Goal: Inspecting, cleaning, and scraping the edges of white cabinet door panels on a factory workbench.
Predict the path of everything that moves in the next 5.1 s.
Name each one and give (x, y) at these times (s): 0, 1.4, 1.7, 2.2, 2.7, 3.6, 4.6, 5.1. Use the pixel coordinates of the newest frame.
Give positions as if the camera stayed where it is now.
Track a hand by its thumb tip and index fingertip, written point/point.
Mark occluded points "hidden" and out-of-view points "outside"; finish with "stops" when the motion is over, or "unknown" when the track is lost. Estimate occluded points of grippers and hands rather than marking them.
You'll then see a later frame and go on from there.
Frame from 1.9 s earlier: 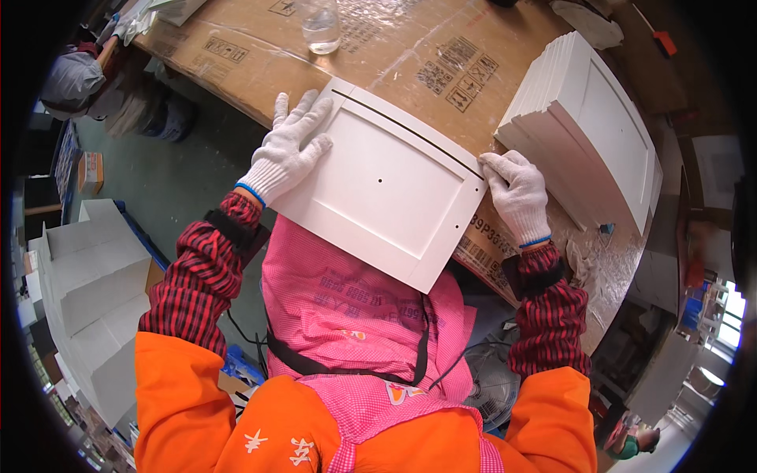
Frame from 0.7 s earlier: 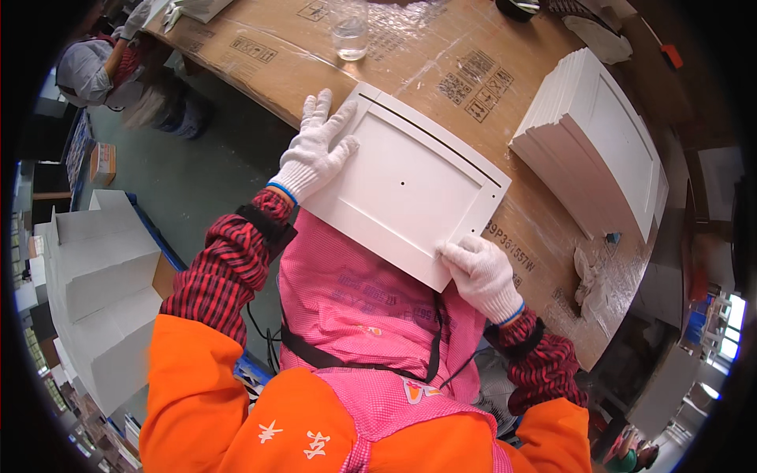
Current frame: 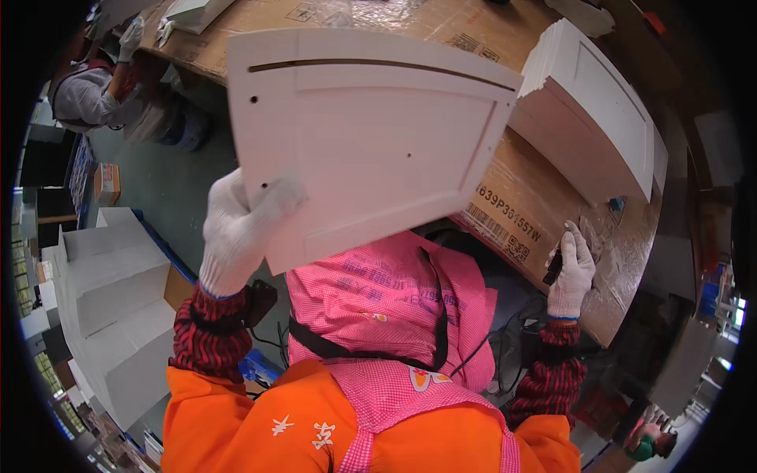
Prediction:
white cabinet door panel: (396, 154) (418, 205) (419, 205) (419, 206) (417, 205) (417, 203) (447, 201) (474, 209)
black-handled scraper blade: (555, 265) (460, 233) (485, 179) (488, 177) (478, 194) (436, 281) (453, 298) (483, 315)
left hand: (304, 194)/(312, 185) (382, 273)/(400, 264) (382, 273)/(401, 264) (382, 274)/(399, 265) (380, 274)/(397, 265) (377, 272)/(397, 260) (421, 282)/(444, 258) (468, 289)/(488, 261)
right hand: (567, 232)/(566, 221) (473, 241)/(459, 226) (493, 199)/(484, 184) (494, 199)/(485, 187) (488, 214)/(479, 201) (454, 285)/(441, 274) (452, 309)/(452, 290) (485, 305)/(491, 291)

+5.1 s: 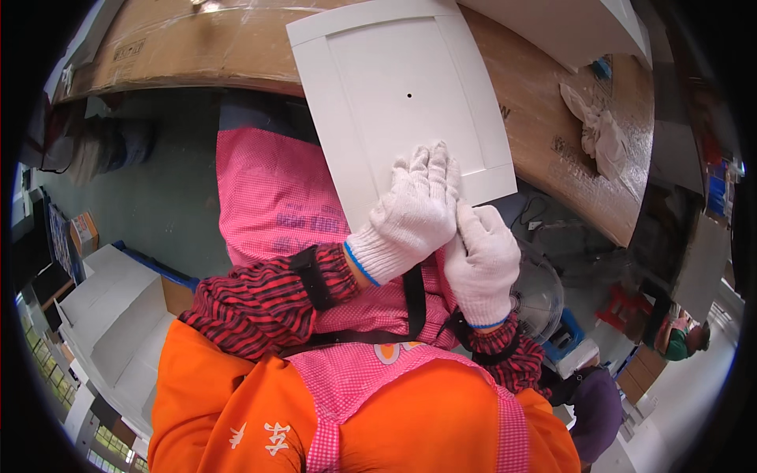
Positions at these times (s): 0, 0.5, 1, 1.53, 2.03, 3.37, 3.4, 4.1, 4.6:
white cabinet door panel: (409, 97) (420, 104) (423, 103) (429, 106) stops
black-handled scraper blade: (461, 231) (518, 178) (496, 192) (494, 191) (499, 191) (514, 183) (510, 185) (438, 235) (507, 172)
left hand: (434, 201)/(448, 158) (364, 229)/(401, 151) (384, 169)/(407, 133) (392, 170)/(412, 133) (394, 170)/(413, 133) (395, 168)/(415, 133) (397, 168)/(416, 134) (397, 169)/(416, 136) (398, 165)/(366, 90)
right hand: (460, 217)/(463, 196) (512, 181)/(515, 160) (482, 207)/(482, 182) (498, 197)/(497, 178) (503, 198)/(502, 176) (501, 199)/(501, 176) (493, 207)/(492, 183) (465, 234)/(458, 211) (511, 182)/(510, 159)

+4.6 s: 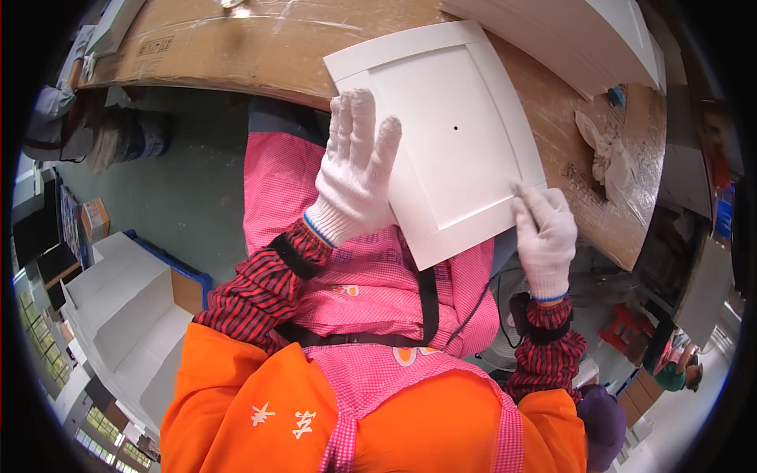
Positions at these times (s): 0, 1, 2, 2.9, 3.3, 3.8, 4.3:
white cabinet door panel: (454, 129) (266, 61) (313, 125) (316, 122) (341, 132) (324, 138) (328, 142)
black-handled scraper blade: (518, 195) (434, 244) (472, 248) (530, 66) stops
left hand: (419, 183)/(396, 114) (215, 155)/(226, 145) (313, 215)/(324, 176) (302, 189)/(293, 124) (192, 134)/(231, 136) (293, 192)/(303, 174) (282, 240)/(307, 218)
right hand: (522, 204)/(522, 183) (431, 235)/(424, 214) (462, 211)/(446, 207) (395, 167)/(371, 169) (407, 178)/(385, 177) (400, 174)/(383, 174) (397, 177)/(379, 177)

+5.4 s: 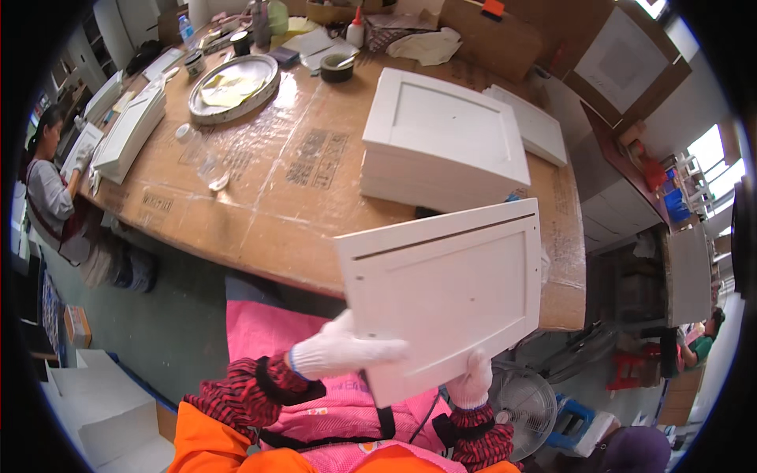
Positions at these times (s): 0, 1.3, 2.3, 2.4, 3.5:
white cabinet door panel: (461, 299) (545, 119) (535, 122) stops
white cabinet door panel: (451, 125) (451, 125) (453, 138) (456, 142) (321, 256)
crumpled white rag: (545, 267) (545, 267) (545, 267) (545, 267) (349, 284)
left hand: (400, 351)/(403, 319) (442, 300)/(438, 257) (444, 287)/(436, 241) (446, 284)/(435, 237) (289, 285)/(317, 283)
right hand: (503, 350)/(479, 319) (551, 123)/(550, 122) (503, 160)/(517, 160) (504, 167)/(518, 168) (346, 315)/(341, 285)

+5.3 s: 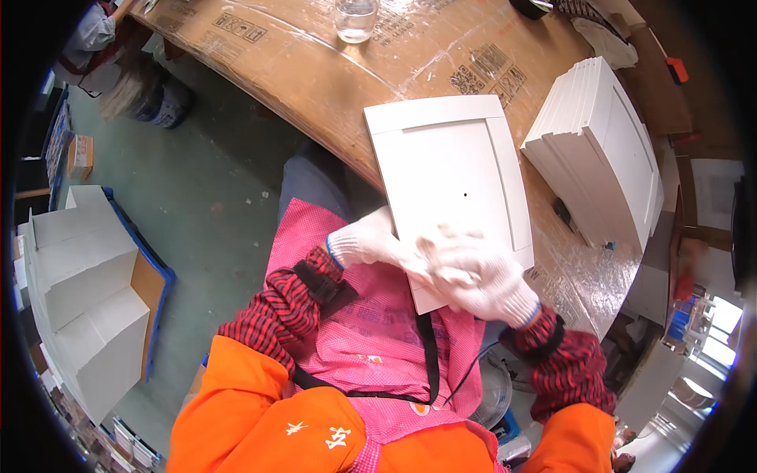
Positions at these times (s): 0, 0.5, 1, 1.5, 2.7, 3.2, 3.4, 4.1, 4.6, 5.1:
white cabinet door panel: (461, 195) (467, 229) (460, 230) (474, 248) (477, 241) (475, 237) (484, 236) (484, 236) (479, 243) (458, 281)
crumpled white rag: (442, 258) (440, 186) (423, 181) (502, 313) (494, 302) (535, 285) (453, 245) (435, 274) (369, 212) (447, 183)
left hand: (424, 250)/(443, 213) (400, 190)/(424, 188) (402, 192)/(422, 183) (410, 199)/(418, 198) (422, 211)/(413, 185) (411, 188)/(424, 212) (415, 187)/(446, 211) (456, 312)/(462, 283) (449, 276)/(451, 252) (421, 288)/(424, 279)
right hand: (440, 282)/(431, 278) (428, 224)/(420, 209) (430, 211)/(426, 190) (494, 329)/(492, 316) (475, 317)/(480, 305) (522, 296)/(532, 273) (422, 298)/(427, 272) (441, 283)/(432, 269) (395, 214)/(383, 200) (459, 196)/(448, 179)

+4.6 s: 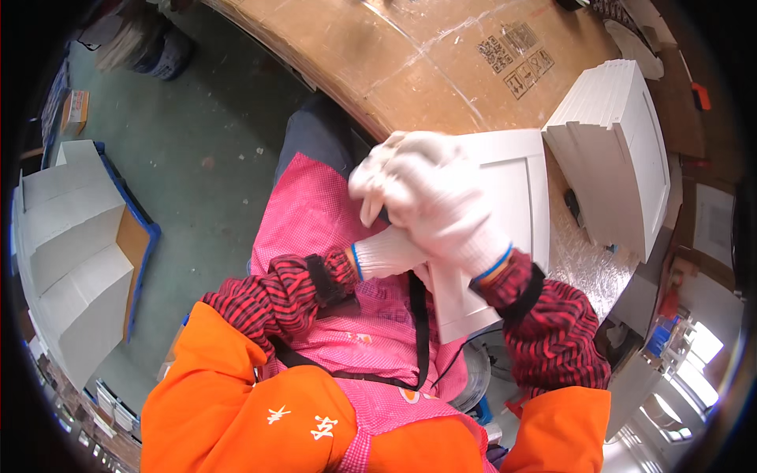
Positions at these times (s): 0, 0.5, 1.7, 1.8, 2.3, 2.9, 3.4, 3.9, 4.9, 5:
white cabinet door panel: (487, 225) (462, 262) (450, 255) (445, 251) (437, 251) (411, 139) (411, 117) stops
crumpled white rag: (381, 175) (465, 157) (473, 292) (409, 324) (446, 328) (582, 295) stops
black-handled scraper blade: (574, 206) (574, 206) (574, 206) (574, 206) (574, 206) (569, 201) (552, 244) (525, 159) stops
left hand: (453, 255)/(456, 230) (423, 264)/(424, 255) (408, 283)/(409, 288) (395, 263)/(396, 272) (394, 276)/(395, 282) (378, 192)/(389, 196) (353, 163)/(357, 187) (439, 95)/(446, 42) (445, 96)/(452, 47) (446, 97)/(452, 48)
right hand: (407, 181)/(397, 164) (476, 172)/(468, 152) (457, 321)/(466, 302) (404, 349)/(407, 333) (446, 350)/(456, 336) (565, 213)/(568, 216) (546, 229)/(544, 227) (522, 164)/(527, 153) stops

